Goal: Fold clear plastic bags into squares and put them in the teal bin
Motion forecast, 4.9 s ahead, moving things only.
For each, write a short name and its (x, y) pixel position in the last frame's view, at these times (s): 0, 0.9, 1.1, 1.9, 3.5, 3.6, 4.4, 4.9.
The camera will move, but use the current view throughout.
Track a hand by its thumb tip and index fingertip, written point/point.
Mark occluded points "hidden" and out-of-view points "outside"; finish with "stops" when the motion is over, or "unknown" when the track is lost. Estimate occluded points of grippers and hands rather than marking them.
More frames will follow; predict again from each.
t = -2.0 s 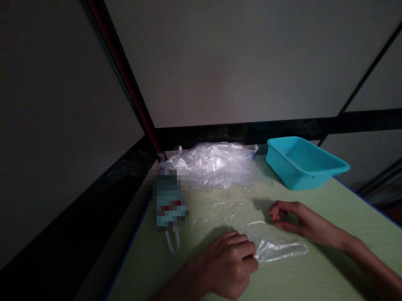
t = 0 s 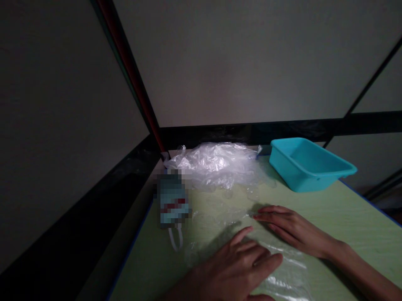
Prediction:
clear plastic bag: (247, 239) (252, 243) (253, 242) (264, 243) (259, 241) (259, 239) (267, 226) (261, 220)
left hand: outside/(283, 261) outside/(292, 298) outside (259, 262)/(273, 254) (248, 232)/(254, 241) (246, 227)/(254, 239) (246, 233)/(252, 245) (242, 222)/(248, 237)
right hand: (270, 230)/(254, 219) (269, 228)/(253, 218) (268, 226)/(252, 216) (268, 218)/(257, 206) outside (292, 297)/(287, 290) unknown

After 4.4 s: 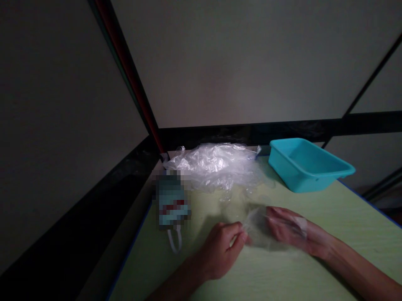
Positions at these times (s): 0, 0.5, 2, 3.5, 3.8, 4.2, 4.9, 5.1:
clear plastic bag: (266, 227) (260, 221) (252, 219) (254, 221) (254, 222) stops
left hand: (245, 234)/(251, 246) (241, 224)/(248, 238) (230, 220)/(226, 201) (233, 238)/(232, 210) (234, 244)/(233, 210) (233, 247)/(233, 210) (233, 251)/(234, 214) (234, 250)/(233, 214)

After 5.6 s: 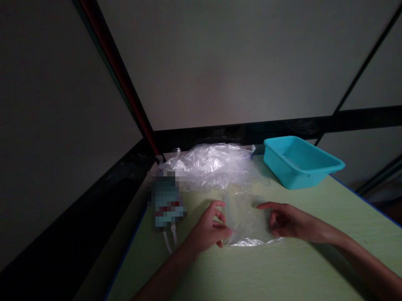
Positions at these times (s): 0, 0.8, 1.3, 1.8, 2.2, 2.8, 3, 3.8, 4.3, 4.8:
clear plastic bag: (248, 221) (247, 220) (248, 220) (248, 220) (248, 221) (249, 221) (249, 222) (249, 224) (246, 226) (243, 228)
left hand: (234, 233)/(227, 208) (237, 230)/(229, 225) (236, 228)/(230, 223) (237, 227)/(229, 221) (229, 218)/(219, 203) (224, 223)/(215, 198) (225, 224)/(216, 198) (221, 227)/(219, 198) (227, 227)/(234, 218) (246, 247)/(240, 214)
right hand: (272, 234)/(257, 210) (272, 234)/(257, 211) (271, 232)/(257, 210) (272, 233)/(257, 210) (272, 233)/(257, 210) (273, 226)/(262, 204) (272, 225)/(263, 203) (272, 222)/(264, 203) (261, 219)/(252, 210) (251, 238)/(239, 210)

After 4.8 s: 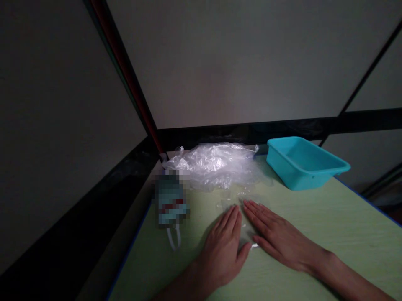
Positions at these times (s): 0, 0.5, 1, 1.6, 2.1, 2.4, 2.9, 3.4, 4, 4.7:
clear plastic bag: (246, 227) (246, 226) (245, 224) (247, 223) (247, 223) (250, 220) (262, 240) (250, 222) (246, 240) (250, 238)
left hand: (248, 246)/(242, 214) (256, 259)/(240, 214) (254, 256)/(242, 213) (251, 256)/(248, 226) (250, 256)/(250, 230) (239, 235)/(248, 232) (239, 215)/(238, 218) (224, 213)/(214, 200) (219, 213)/(218, 203) (234, 230)/(237, 216)
right hand: (253, 238)/(242, 209) (256, 256)/(246, 210) (261, 256)/(247, 215) (277, 239)/(274, 244) (277, 232)/(265, 230) (277, 220)/(270, 223) (268, 207)/(274, 214) (270, 214)/(277, 218) (265, 244)/(251, 210) (266, 253)/(253, 209)

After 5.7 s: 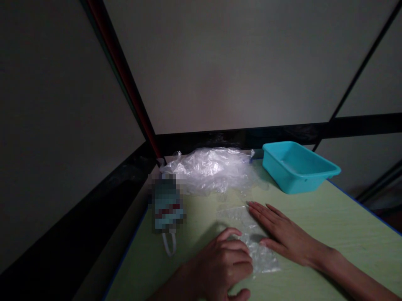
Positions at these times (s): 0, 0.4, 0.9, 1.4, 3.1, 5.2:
clear plastic bag: (247, 239) (247, 238) (244, 242) (244, 244) (240, 244) (240, 241)
left hand: (248, 295)/(257, 287) (245, 268)/(248, 267) (230, 235)/(235, 240) (223, 225)/(228, 216) (218, 223)/(225, 220) (221, 225)/(227, 226)
right hand: (260, 245)/(248, 210) (260, 230)/(251, 207) (261, 224)/(254, 212) (269, 224)/(262, 218) (268, 272)/(277, 282) (277, 265)/(268, 265)

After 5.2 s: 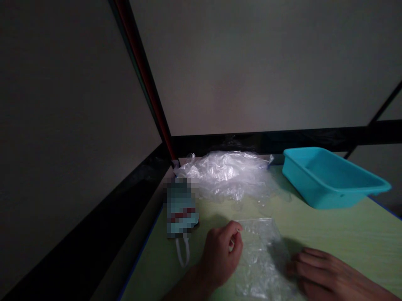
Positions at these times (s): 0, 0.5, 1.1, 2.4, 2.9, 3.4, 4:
clear plastic bag: (259, 259) (259, 258) (259, 259) (261, 252) (258, 234) stops
left hand: (237, 236)/(244, 239) (237, 236)/(243, 241) (237, 236)/(243, 241) (238, 236)/(244, 239) (232, 224)/(234, 216) (230, 220)/(227, 210) (228, 222)/(224, 210)
right hand: (311, 300)/(295, 294) outside/(290, 286) (300, 292)/(280, 269) (299, 281)/(279, 264) (283, 236)/(288, 252) (274, 219)/(284, 235) (276, 219)/(275, 213)

